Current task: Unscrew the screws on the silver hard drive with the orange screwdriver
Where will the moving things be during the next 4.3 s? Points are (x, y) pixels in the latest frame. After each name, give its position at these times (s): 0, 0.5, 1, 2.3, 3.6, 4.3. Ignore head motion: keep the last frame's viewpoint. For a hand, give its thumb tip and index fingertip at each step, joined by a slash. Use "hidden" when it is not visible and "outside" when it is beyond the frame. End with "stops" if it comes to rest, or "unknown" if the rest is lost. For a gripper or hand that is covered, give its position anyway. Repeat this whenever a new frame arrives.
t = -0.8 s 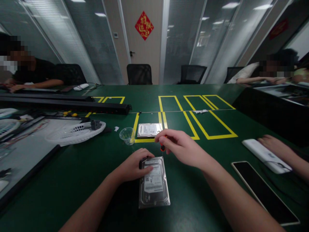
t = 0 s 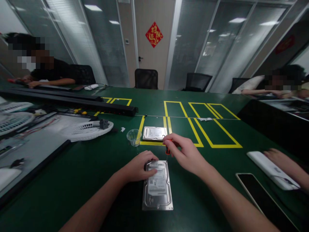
right hand: (167, 142)/(164, 145) (177, 143)/(171, 143) (177, 145)/(172, 143) (178, 143)/(172, 140) (175, 140)/(171, 139) (174, 141)/(173, 138)

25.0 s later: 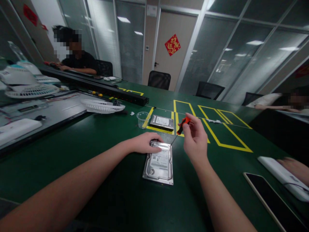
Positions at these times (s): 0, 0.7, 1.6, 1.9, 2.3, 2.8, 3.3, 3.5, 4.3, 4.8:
orange screwdriver: (181, 129) (181, 128) (181, 130) (182, 131) (197, 124) (179, 152) (176, 151) stops
silver hard drive: (159, 162) (159, 163) (159, 162) (159, 162) (159, 162) (158, 162) (159, 157) (159, 156) stops
left hand: (161, 151)/(164, 144) (161, 151)/(164, 144) (161, 151)/(164, 144) (161, 150)/(164, 144) (161, 151)/(164, 144) (161, 151)/(164, 144) (161, 146)/(162, 138) (161, 145)/(162, 136) (144, 135)/(144, 134) (144, 133)/(142, 135)
right hand: (185, 125)/(186, 114) (185, 125)/(186, 115) (183, 126)/(185, 116) (182, 126)/(187, 118) (191, 124)/(193, 116) (166, 157)/(180, 159) (166, 153)/(175, 162) (165, 152)/(172, 161) (164, 153)/(172, 164) (163, 153)/(170, 165)

